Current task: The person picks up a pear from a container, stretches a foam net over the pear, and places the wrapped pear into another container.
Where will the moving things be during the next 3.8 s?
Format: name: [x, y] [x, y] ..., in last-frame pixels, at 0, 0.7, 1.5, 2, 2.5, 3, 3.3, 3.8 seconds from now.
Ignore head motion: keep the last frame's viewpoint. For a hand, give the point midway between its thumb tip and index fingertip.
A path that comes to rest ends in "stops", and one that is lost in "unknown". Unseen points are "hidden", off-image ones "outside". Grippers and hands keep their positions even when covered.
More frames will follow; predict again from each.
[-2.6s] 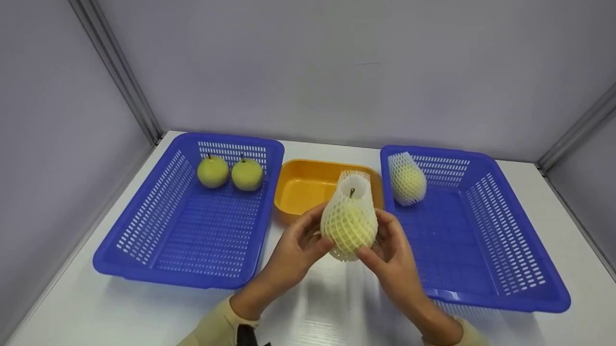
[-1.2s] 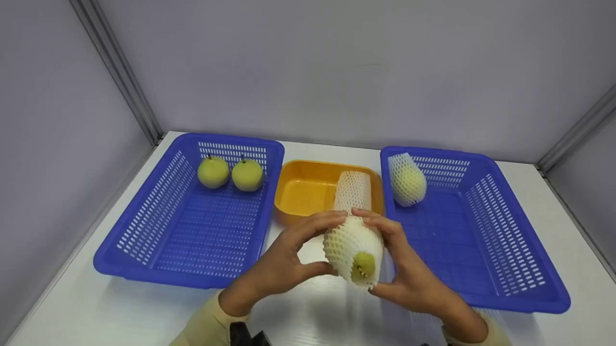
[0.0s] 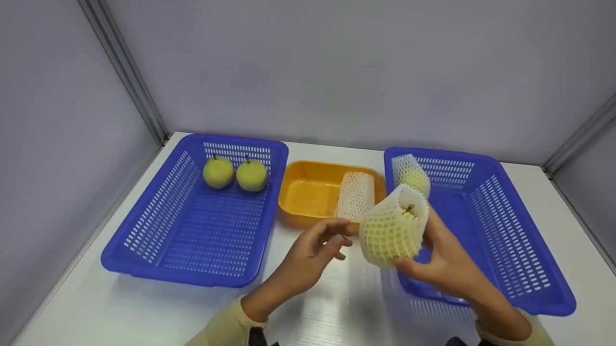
yellow pear wrapped in white foam net: [393, 231] [434, 190] [417, 217] stops
left hand: [352, 229] [406, 282] [407, 282] [406, 282] [406, 283] [400, 277] [380, 258] unknown
right hand: [395, 222] [435, 187] [414, 211] [413, 211] [418, 206] [423, 190] [419, 183] unknown

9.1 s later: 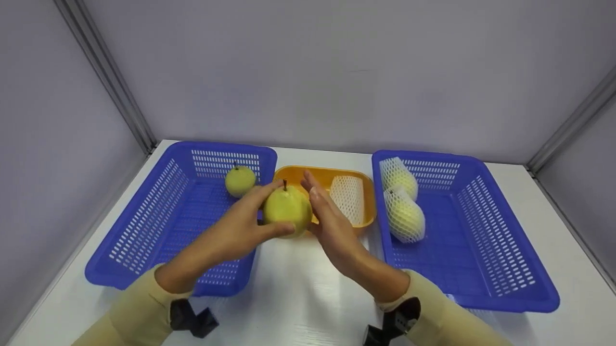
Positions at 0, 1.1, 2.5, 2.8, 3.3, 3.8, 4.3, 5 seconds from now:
yellow-green pear: [287, 211] [312, 251] [319, 278] [319, 279] [319, 278] [320, 281] stops
left hand: [289, 199] [309, 242] [311, 259] [296, 241] [300, 226] [304, 222] stops
right hand: [309, 180] [320, 236] [327, 262] [327, 263] [327, 261] [326, 264] [332, 253] [341, 183]

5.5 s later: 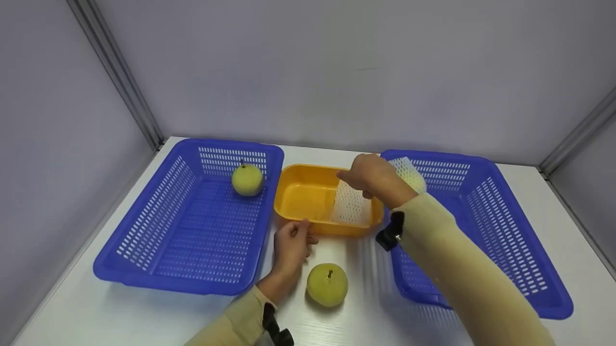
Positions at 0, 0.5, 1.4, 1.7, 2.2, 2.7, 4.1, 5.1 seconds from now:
white foam net sleeve: [351, 203] [348, 205] [349, 200] [350, 196] [351, 182] [349, 170] [340, 231] [304, 247]
right hand: [348, 181] [344, 194] [352, 202] [354, 197] [355, 187] [354, 182] [343, 243] [343, 242]

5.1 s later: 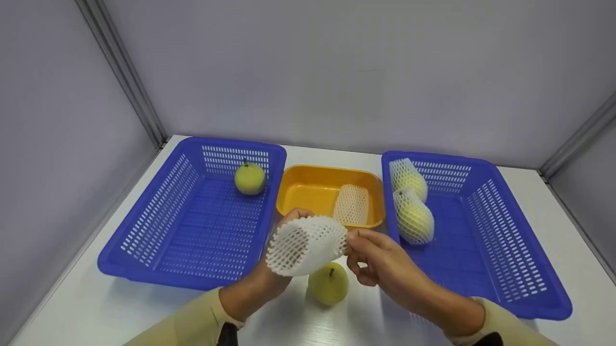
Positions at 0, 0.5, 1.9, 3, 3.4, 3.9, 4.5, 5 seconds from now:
yellow-green pear: [328, 284] [328, 284] [328, 284] [329, 284] [329, 284] [329, 281] [330, 284] [329, 270]
white foam net sleeve: [307, 245] [338, 262] [328, 271] [329, 274] [329, 275] [329, 271] [330, 279] [329, 264]
right hand: [345, 240] [352, 254] [352, 269] [337, 277] [337, 276] [332, 273] [336, 279] [337, 266]

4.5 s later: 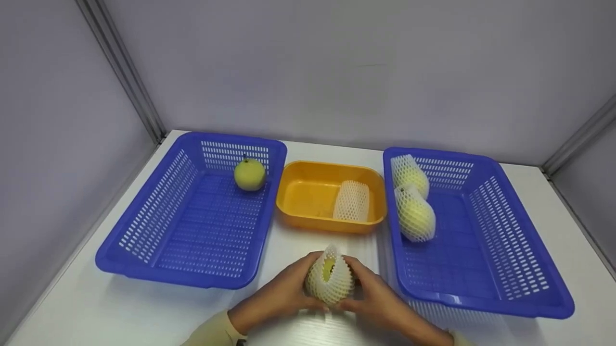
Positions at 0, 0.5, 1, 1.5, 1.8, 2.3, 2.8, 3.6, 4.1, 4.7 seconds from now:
yellow-green pear: [330, 281] [329, 267] [333, 266] [336, 261] [336, 261] [342, 253] [342, 253] [343, 252] [342, 255] [345, 260]
white foam net sleeve: [330, 276] [329, 261] [333, 260] [336, 255] [336, 255] [342, 248] [342, 248] [343, 247] [343, 250] [345, 254]
left hand: [332, 277] [329, 262] [330, 256] [332, 253] [332, 253] [330, 247] [328, 246] [326, 244] [329, 247] [331, 251]
right hand: [336, 277] [337, 264] [343, 260] [347, 259] [350, 258] [364, 254] stops

